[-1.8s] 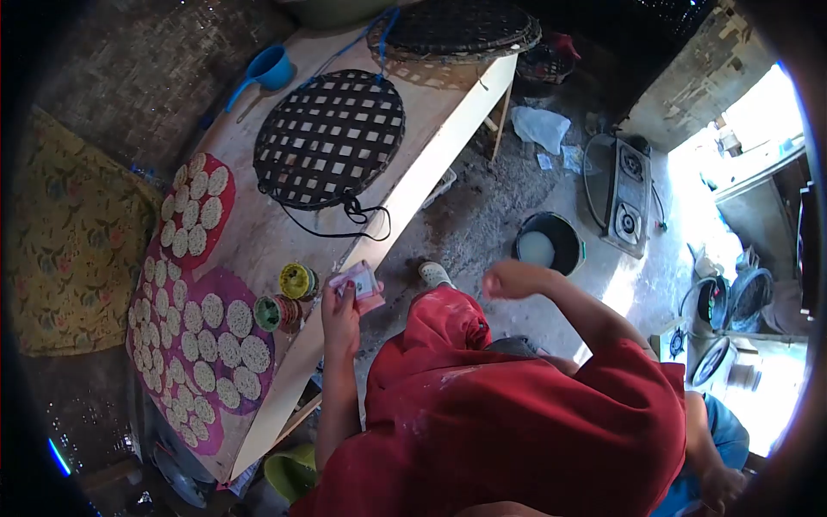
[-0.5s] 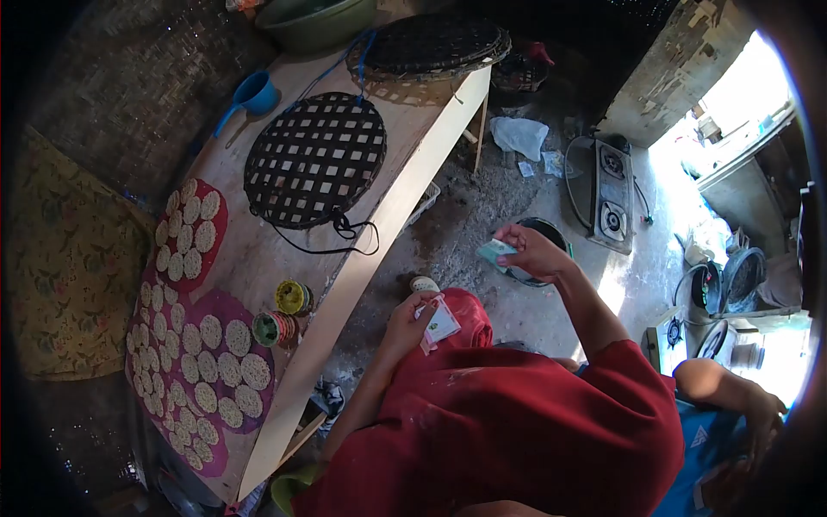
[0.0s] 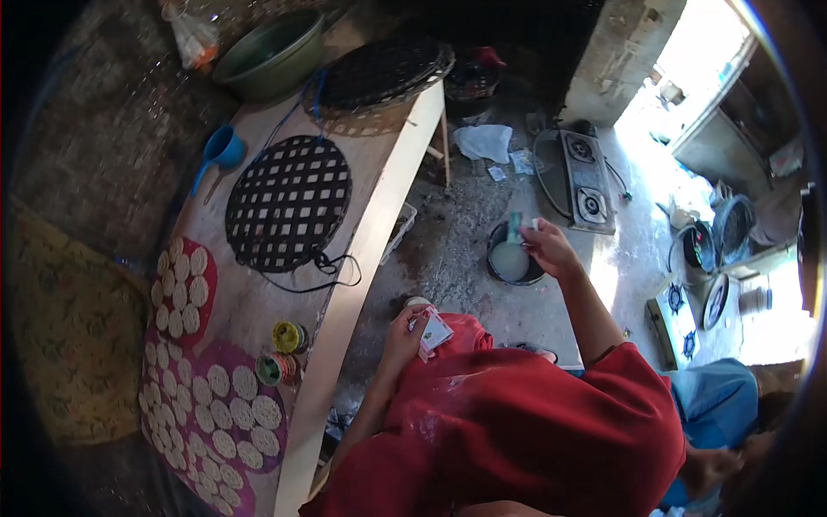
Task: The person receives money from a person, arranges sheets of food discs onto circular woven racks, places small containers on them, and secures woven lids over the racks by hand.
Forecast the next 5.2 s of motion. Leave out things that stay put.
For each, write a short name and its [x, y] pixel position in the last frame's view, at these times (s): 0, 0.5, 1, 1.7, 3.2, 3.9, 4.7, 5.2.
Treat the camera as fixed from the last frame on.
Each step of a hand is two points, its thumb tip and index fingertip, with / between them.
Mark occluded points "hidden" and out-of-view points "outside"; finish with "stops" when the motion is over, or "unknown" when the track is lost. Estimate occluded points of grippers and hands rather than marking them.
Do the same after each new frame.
folded pink and white banknotes: [432, 331] [457, 322] [417, 313] [373, 315] hidden hidden hidden hidden
greenish banknote: [517, 229] [646, 303] [657, 306] hidden hidden hidden hidden hidden
left hand: [425, 315]/[429, 310] [453, 305]/[457, 301] [403, 300]/[412, 294] [356, 311]/[365, 303] [422, 325]/[414, 325] [360, 371]/[357, 365] [256, 479]/[253, 482] [238, 474]/[245, 476]
right hand: [522, 233]/[521, 227] [648, 303]/[651, 305] [648, 315]/[649, 314] [560, 236]/[550, 240] [416, 327]/[411, 319] [402, 329]/[396, 324] [215, 331]/[215, 326] [204, 356]/[211, 350]

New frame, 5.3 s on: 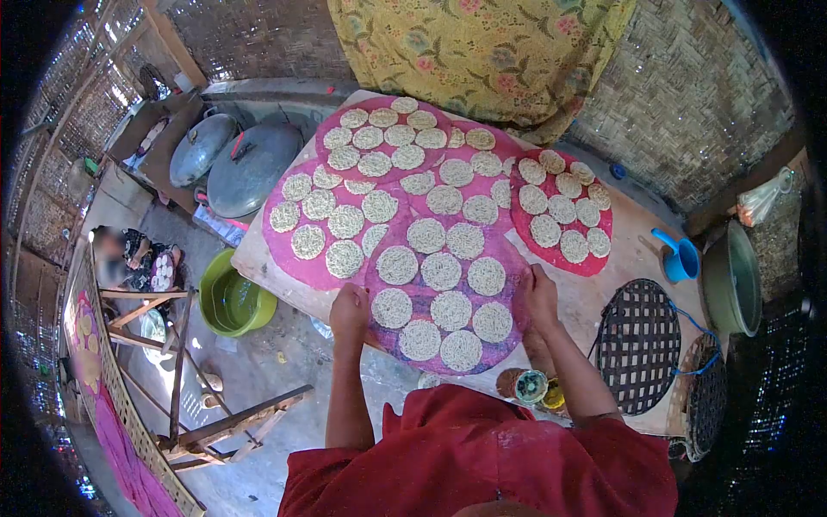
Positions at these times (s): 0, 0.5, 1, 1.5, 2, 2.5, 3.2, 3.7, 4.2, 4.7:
purple mesh sheet of food discs: [442, 287] [525, 271] [650, 329] [634, 340] stops
yellow plastic cup: [553, 394] [553, 394] [553, 394] [553, 394] [553, 394] [557, 394] [622, 355] [674, 302] [680, 360] [659, 413]
blue plastic cup: hidden hidden hidden hidden hidden hidden [610, 354] [664, 300] stops
left hand: [363, 289]/[358, 293] [464, 274]/[454, 275] [634, 330]/[626, 328] [618, 365]/[611, 363] [607, 353]/[604, 346] [595, 327]/[590, 318] [463, 351]/[458, 347] [463, 351]/[458, 347] [465, 349]/[460, 345] [459, 345]/[447, 339]
right hand: [526, 270]/[528, 275] [625, 258]/[620, 253] [706, 310]/[703, 306] [688, 320]/[686, 320] [693, 320]/[695, 315] [582, 389]/[578, 381] [627, 346]/[626, 342] [678, 298]/[677, 297] [682, 352]/[682, 349] [699, 401]/[699, 396]

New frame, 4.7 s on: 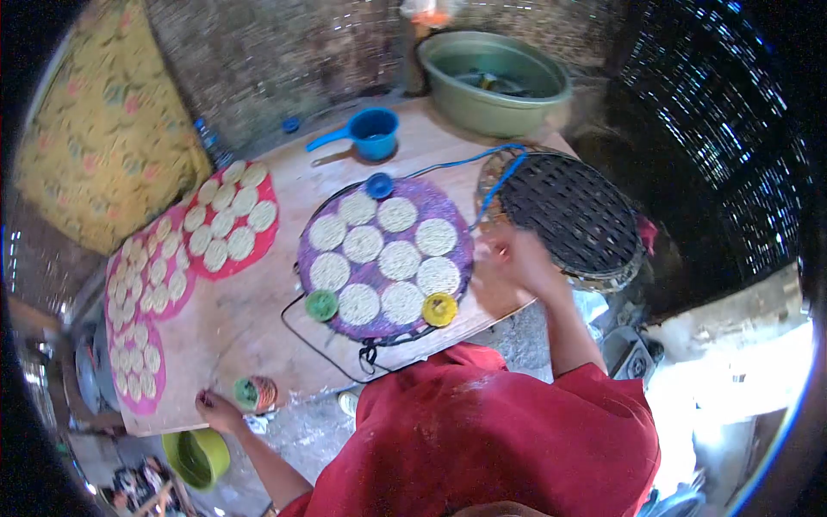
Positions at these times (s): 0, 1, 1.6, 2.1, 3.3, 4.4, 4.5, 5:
dark round woven rack: [569, 213] [624, 213] [373, 241] [375, 258] [376, 250] [382, 254] [381, 252] [237, 212]
left hand: [206, 393]/[201, 393] [206, 394]/[202, 393] [206, 396]/[203, 394] [206, 397]/[202, 394] [171, 276]/[169, 269] [291, 250]/[295, 240] [281, 246]/[287, 236] [153, 280]/[161, 267]
right hand: [492, 248]/[489, 242] [637, 232]/[643, 206] [408, 264]/[406, 228] [387, 279]/[385, 249] [258, 223]/[282, 209] [481, 246]/[481, 248] [478, 231]/[479, 235] [392, 178]/[397, 180]

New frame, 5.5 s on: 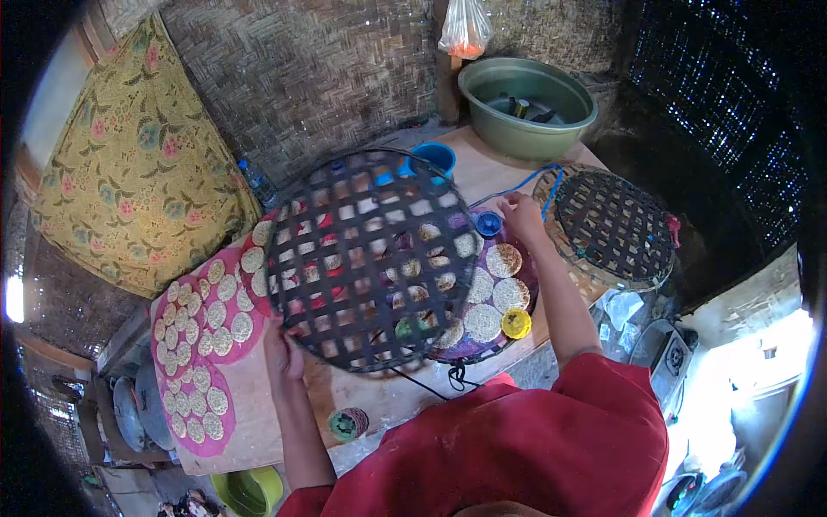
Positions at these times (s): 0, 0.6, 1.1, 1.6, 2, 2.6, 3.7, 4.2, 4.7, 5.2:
red mesh sheet of food discs: [274, 258] [274, 258] [274, 258] [274, 258] [285, 262] [289, 257] [458, 278] stops
dark round woven rack: [372, 258] [458, 281] [459, 281] [454, 279] [454, 279] [454, 279] hidden hidden hidden hidden
left hand: [279, 313]/[285, 301] [375, 288]/[375, 279] [339, 286]/[339, 278] [235, 308]/[235, 307] [242, 298]/[235, 296] [234, 263]/[235, 266] [389, 275]/[381, 260] [444, 360]/[445, 347] [439, 357]/[440, 351] [301, 340]/[299, 334]
right hand: [502, 205]/[505, 201] [534, 261]/[537, 251] [535, 262]/[544, 244] [351, 234]/[353, 232] [334, 223]/[344, 225] [315, 211]/[318, 210] [528, 275]/[536, 261] [503, 348]/[504, 340] [507, 351]/[506, 346] [401, 388]/[396, 381]

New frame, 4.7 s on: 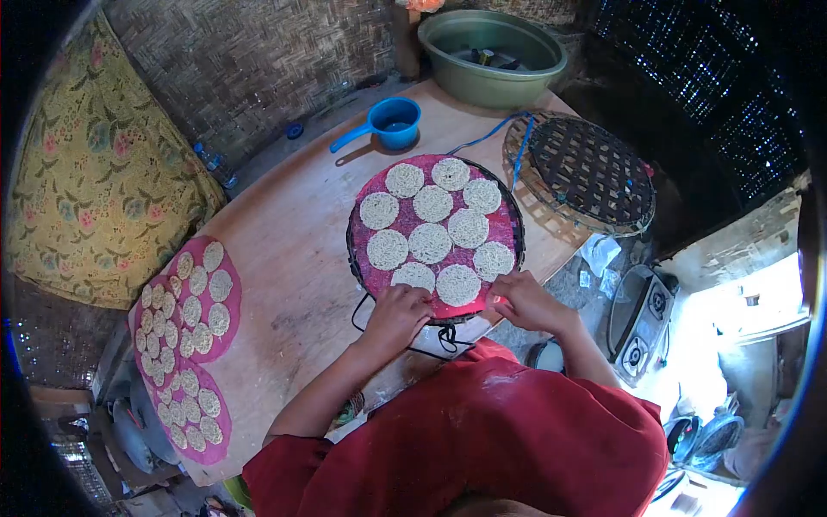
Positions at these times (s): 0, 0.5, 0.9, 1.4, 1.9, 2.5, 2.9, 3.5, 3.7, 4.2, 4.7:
green plastic cup: [344, 411] [344, 411] [338, 406] [336, 375] [375, 281] [432, 146] [430, 151] [427, 157] stops
pink plastic cup: hidden hidden hidden [335, 386] [379, 285] stops
orange plastic cup: hidden hidden hidden [343, 411] [343, 411] [343, 411] [343, 411] [343, 402] [438, 286] [515, 228] [513, 228]
left hand: [428, 320]/[428, 314] [279, 323]/[276, 318] [276, 374]/[275, 371] [285, 371]/[284, 369] [285, 374]/[285, 372] [286, 374]/[286, 373] [286, 372]/[284, 372] [289, 374]/[289, 373] stops
right hand: [499, 306]/[496, 301] [393, 359]/[386, 352] [332, 398]/[332, 391] [329, 366]/[331, 361] [375, 264]/[378, 260] [443, 136]/[448, 139] [394, 183]/[394, 177] [337, 392]/[334, 386] [440, 275]/[439, 267] [531, 220]/[533, 222] [609, 198]/[612, 188]

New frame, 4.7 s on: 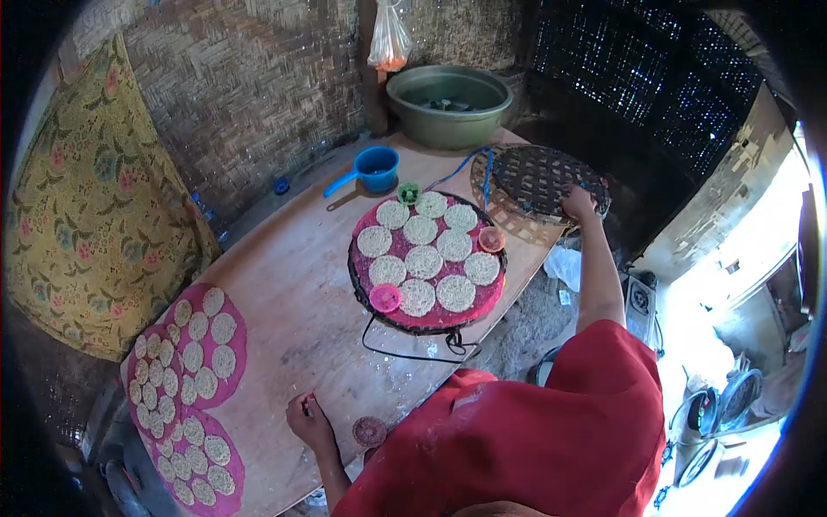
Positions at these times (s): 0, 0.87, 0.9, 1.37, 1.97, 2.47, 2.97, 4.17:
dark round woven rack: [548, 180] [543, 180] [544, 180] [544, 184] [545, 198] [544, 200] [563, 161] [423, 255]
right hand: [566, 196]/[567, 188] [557, 200]/[552, 186] [557, 199]/[552, 186] [558, 205]/[550, 184] [566, 211]/[560, 191] [561, 204]/[555, 183] [584, 179]/[584, 158] [428, 254]/[438, 243]

